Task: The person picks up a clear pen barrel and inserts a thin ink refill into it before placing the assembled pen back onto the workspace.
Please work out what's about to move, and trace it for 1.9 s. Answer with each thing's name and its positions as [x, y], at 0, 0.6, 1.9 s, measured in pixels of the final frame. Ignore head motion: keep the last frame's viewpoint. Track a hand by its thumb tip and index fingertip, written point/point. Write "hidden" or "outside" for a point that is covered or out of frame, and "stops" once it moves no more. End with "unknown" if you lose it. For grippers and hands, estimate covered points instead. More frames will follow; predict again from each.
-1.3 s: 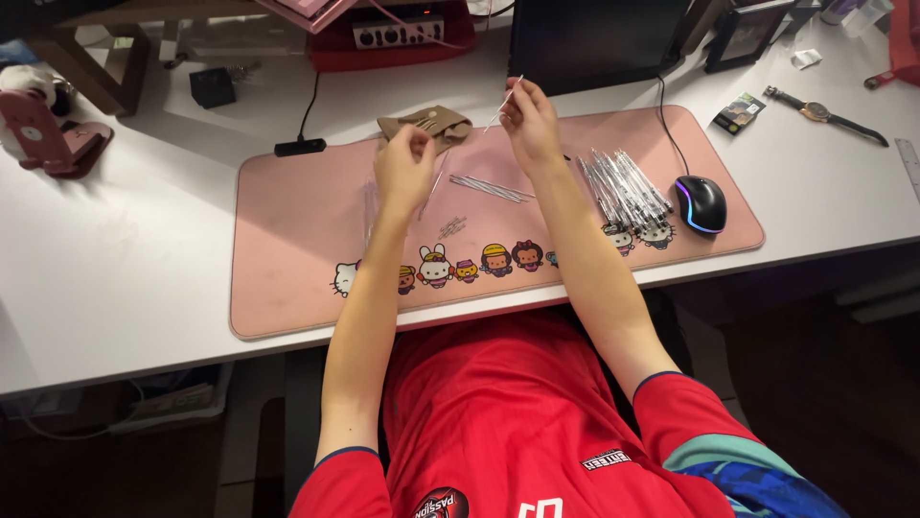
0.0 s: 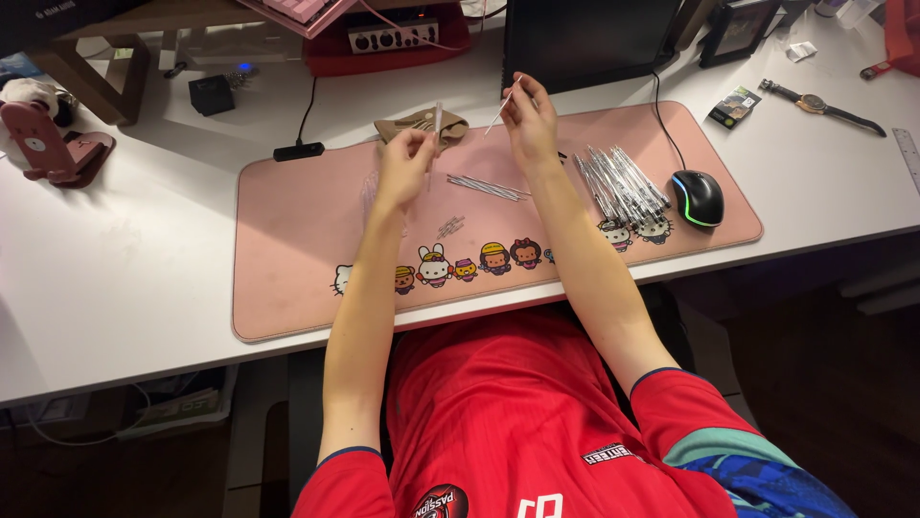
clear pen barrel: [434, 148] [446, 163] [450, 163]
left hand: [433, 136]/[436, 142] [453, 147]/[454, 155] [457, 148]/[458, 160]
right hand: [515, 84]/[516, 76] [531, 76]/[536, 68] [523, 76]/[528, 69]

